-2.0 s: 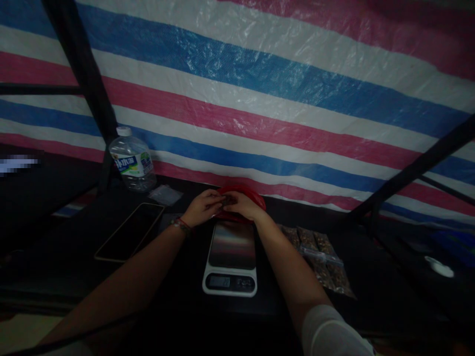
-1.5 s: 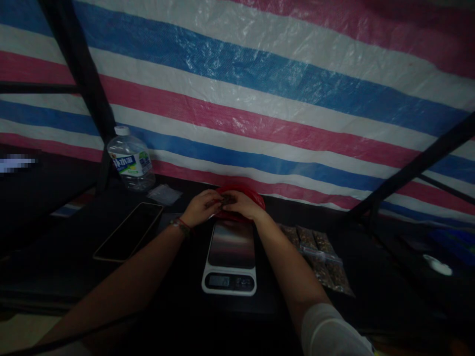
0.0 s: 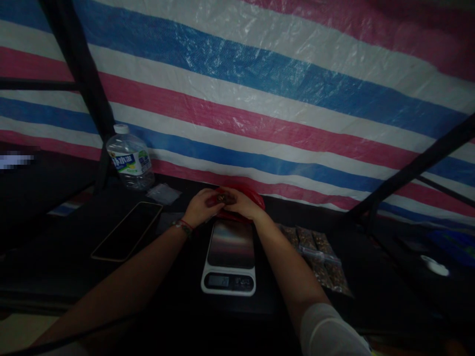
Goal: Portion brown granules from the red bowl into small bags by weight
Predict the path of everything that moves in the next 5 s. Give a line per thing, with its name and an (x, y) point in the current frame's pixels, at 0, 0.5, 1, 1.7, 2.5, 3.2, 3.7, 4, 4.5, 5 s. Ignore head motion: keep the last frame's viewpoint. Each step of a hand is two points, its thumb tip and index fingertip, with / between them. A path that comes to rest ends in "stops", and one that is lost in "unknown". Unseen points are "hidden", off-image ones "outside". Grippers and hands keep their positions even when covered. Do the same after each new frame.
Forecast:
small brown lump of granules: (224, 199) (226, 221) (225, 212) (222, 205) (222, 204) (226, 200) (225, 200) (225, 200) (227, 200) (227, 227)
small clear plastic bag: (219, 201) (221, 221) (221, 213) (219, 207) (219, 206) (221, 203) (221, 203) (221, 203) (219, 202) (208, 204)
left hand: (223, 205)/(221, 195) (227, 230)/(234, 219) (228, 219)/(231, 213) (225, 210)/(225, 206) (226, 210)/(229, 200) (224, 212)/(227, 191) (224, 212)/(222, 186) (225, 213)/(224, 187) (223, 212)/(221, 184) (205, 196)/(206, 183)
right hand: (224, 209)/(218, 190) (228, 210)/(224, 210) (232, 204)/(225, 204) (228, 201)/(218, 201) (230, 200)/(221, 198) (225, 208)/(221, 194) (223, 208)/(222, 186) (225, 206)/(224, 182) (229, 207)/(224, 181) (229, 237)/(210, 218)

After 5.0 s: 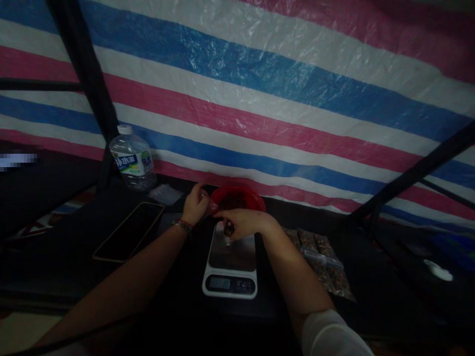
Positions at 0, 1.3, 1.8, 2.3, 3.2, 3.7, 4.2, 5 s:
small clear plastic bag: (209, 205) (217, 204) (221, 202) (220, 206) (217, 201) (209, 197) stops
left hand: (206, 197)/(207, 185) (213, 195)/(217, 185) (215, 195)/(216, 184) (217, 196)/(219, 189) (225, 207)/(222, 190) (217, 198)/(214, 189) stops
right hand: (231, 239)/(211, 219) (226, 211)/(220, 205) (227, 202)/(225, 200) (225, 208)/(216, 210) (233, 197)/(225, 198) (225, 216)/(217, 211) (233, 209)/(226, 209) (239, 212)/(235, 211)

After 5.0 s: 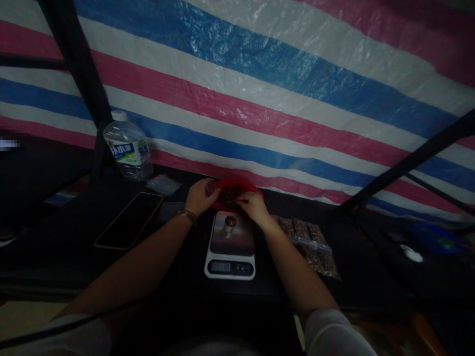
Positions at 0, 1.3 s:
right hand: (238, 203)/(234, 202) (229, 223)/(227, 223)

